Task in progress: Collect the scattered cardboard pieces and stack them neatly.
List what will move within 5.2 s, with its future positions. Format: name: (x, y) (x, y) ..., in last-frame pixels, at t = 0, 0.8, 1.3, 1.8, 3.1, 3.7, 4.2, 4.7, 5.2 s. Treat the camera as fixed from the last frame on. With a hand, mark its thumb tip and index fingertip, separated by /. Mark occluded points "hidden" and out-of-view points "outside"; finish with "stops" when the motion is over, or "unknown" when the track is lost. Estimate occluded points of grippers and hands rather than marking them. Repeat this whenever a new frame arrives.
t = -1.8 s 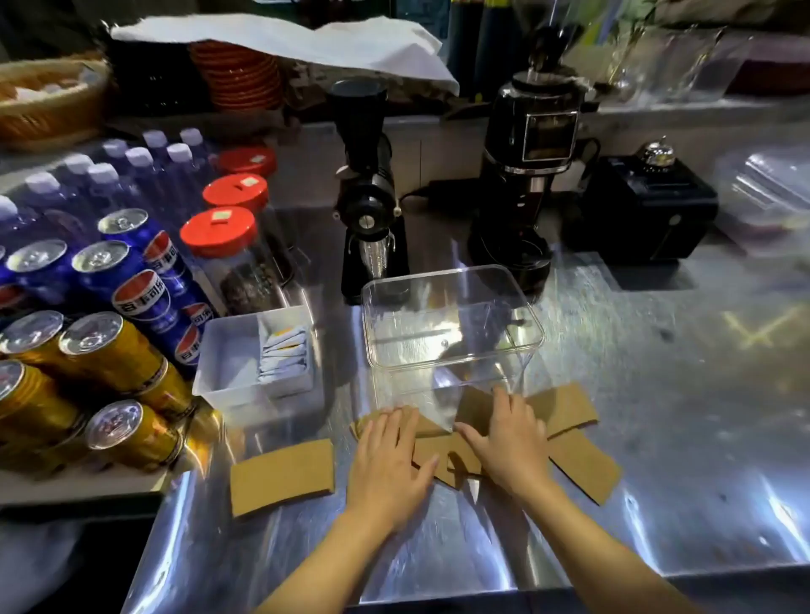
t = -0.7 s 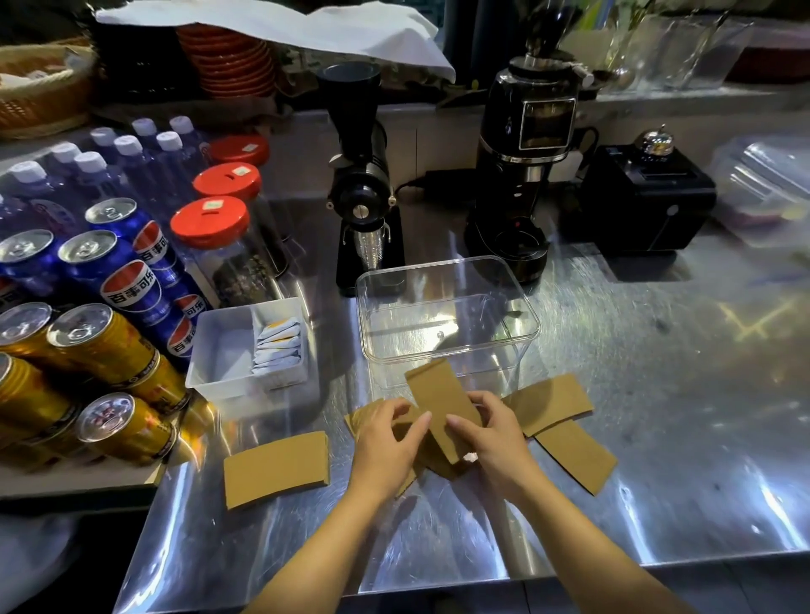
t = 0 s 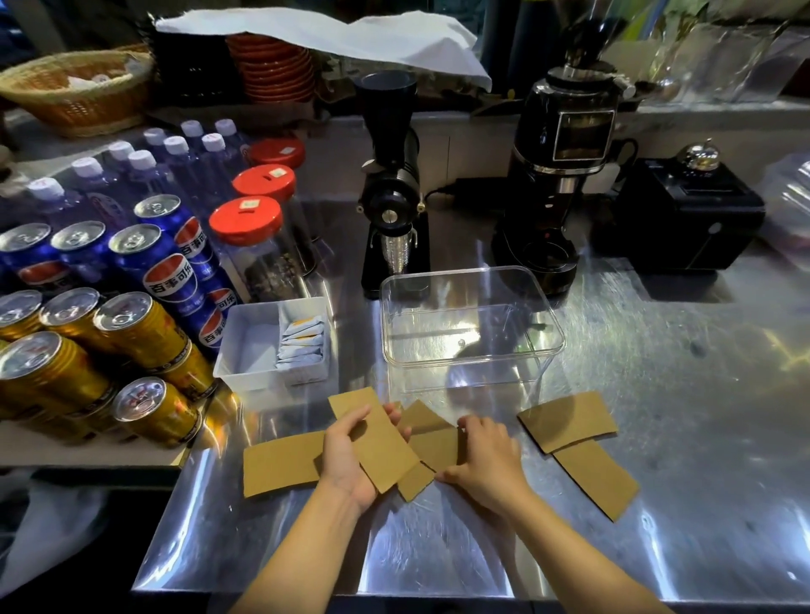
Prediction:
brown cardboard sleeve: (373, 439) (348, 424) hidden hidden hidden hidden hidden hidden hidden
brown cardboard sleeve: (433, 449) (385, 431) (347, 441) (345, 442) hidden hidden hidden hidden hidden
brown cardboard sleeve: (427, 423) (409, 434) (399, 440) (416, 438) (483, 453) (474, 442) hidden hidden hidden
brown cardboard sleeve: (568, 420) (568, 420) (568, 420) (568, 420) (564, 421) (530, 432) (490, 443) (493, 444) (470, 445)
brown cardboard sleeve: (596, 477) (596, 477) (596, 477) (596, 477) (596, 477) (596, 477) (596, 477) (579, 469) (508, 449)
left hand: (378, 407)/(396, 409) (392, 417)/(408, 400) (350, 405)/(338, 380) (338, 394)/(336, 388) (493, 425)/(490, 395) (483, 384)/(512, 414) (500, 397)/(512, 398) (496, 401)/(498, 395) (487, 399)/(516, 422)
right hand: (433, 468)/(456, 427) (402, 432)/(408, 424) (389, 474)/(418, 431) (426, 436)/(440, 431) (547, 425)/(609, 396) (534, 407)/(549, 388) (512, 402)/(523, 395) (546, 462)/(576, 435) (509, 423)/(520, 411)

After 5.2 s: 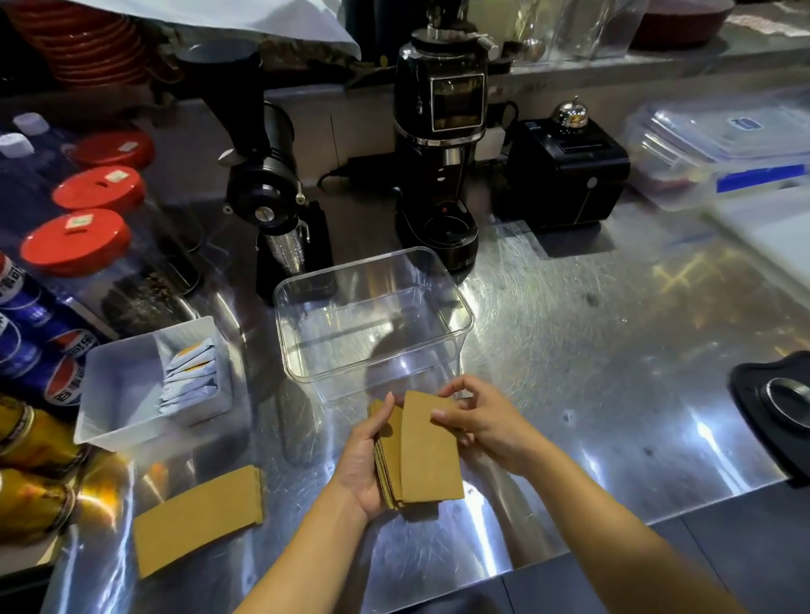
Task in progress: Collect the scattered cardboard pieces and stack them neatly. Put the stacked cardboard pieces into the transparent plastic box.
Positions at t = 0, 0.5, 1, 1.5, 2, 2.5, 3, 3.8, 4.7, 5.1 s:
brown cardboard sleeve: (429, 447) (381, 465) (400, 432) (395, 436) (394, 436) (388, 437) (396, 435) (227, 470) (184, 518) (284, 460)
small stack of cardboard sleeves: (197, 519) (197, 519) (197, 519) (197, 519) (197, 519) (197, 519) (197, 519) (197, 519) (209, 538) hidden
left hand: (403, 397)/(437, 412) (405, 426)/(424, 427) (382, 458)/(383, 442) (359, 410)/(372, 418) (359, 414)/(375, 415) (367, 452)/(364, 425) (363, 449)/(361, 429) (190, 478)/(173, 454) (193, 525)/(176, 521) (283, 479)/(259, 447)
right hand: (430, 416)/(439, 400) (402, 431)/(404, 400) (426, 431)/(426, 410) (418, 402)/(417, 420) (417, 405)/(415, 414) (420, 404)/(417, 415) (435, 435)/(431, 414) (293, 441)/(287, 430) (215, 505)/(245, 498) (327, 465)/(321, 429)

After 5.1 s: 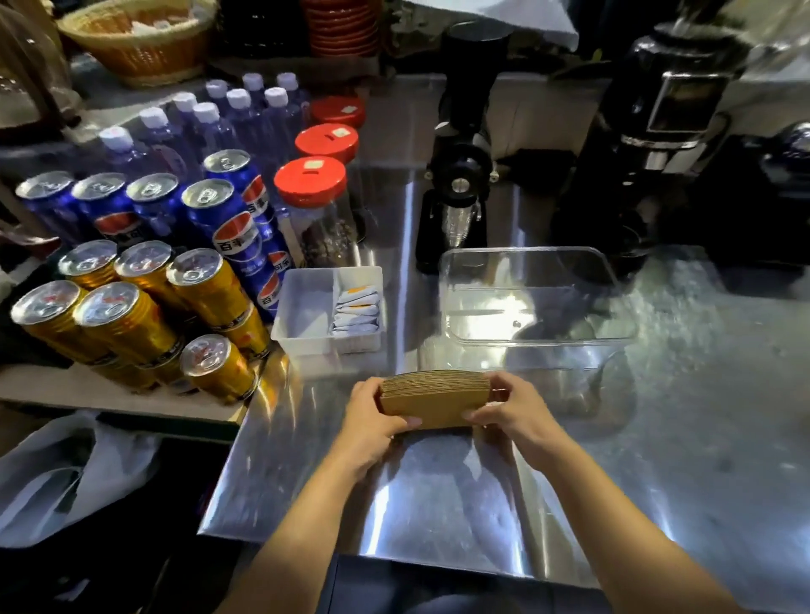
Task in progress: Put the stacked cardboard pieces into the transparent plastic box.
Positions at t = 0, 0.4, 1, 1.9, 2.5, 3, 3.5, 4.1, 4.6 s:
brown cardboard sleeve: (434, 404) (501, 412) (501, 415) (495, 421) (501, 420) (522, 371) (526, 262) (506, 293) (506, 294)
left hand: (420, 422)/(403, 388) (479, 424)/(471, 388) (472, 379)/(476, 385) (472, 438)/(466, 394) (471, 435)/(462, 395) (479, 382)/(474, 348) (490, 262)/(502, 263) (470, 290)/(469, 300) (474, 289)/(471, 292)
right hand: (463, 423)/(464, 390) (529, 434)/(536, 400) (539, 383)/(527, 394) (545, 389)/(531, 415) (529, 442)/(540, 394) (560, 383)/(575, 352) (561, 263)/(559, 255) (532, 290)/(539, 300) (532, 288)/(535, 301)

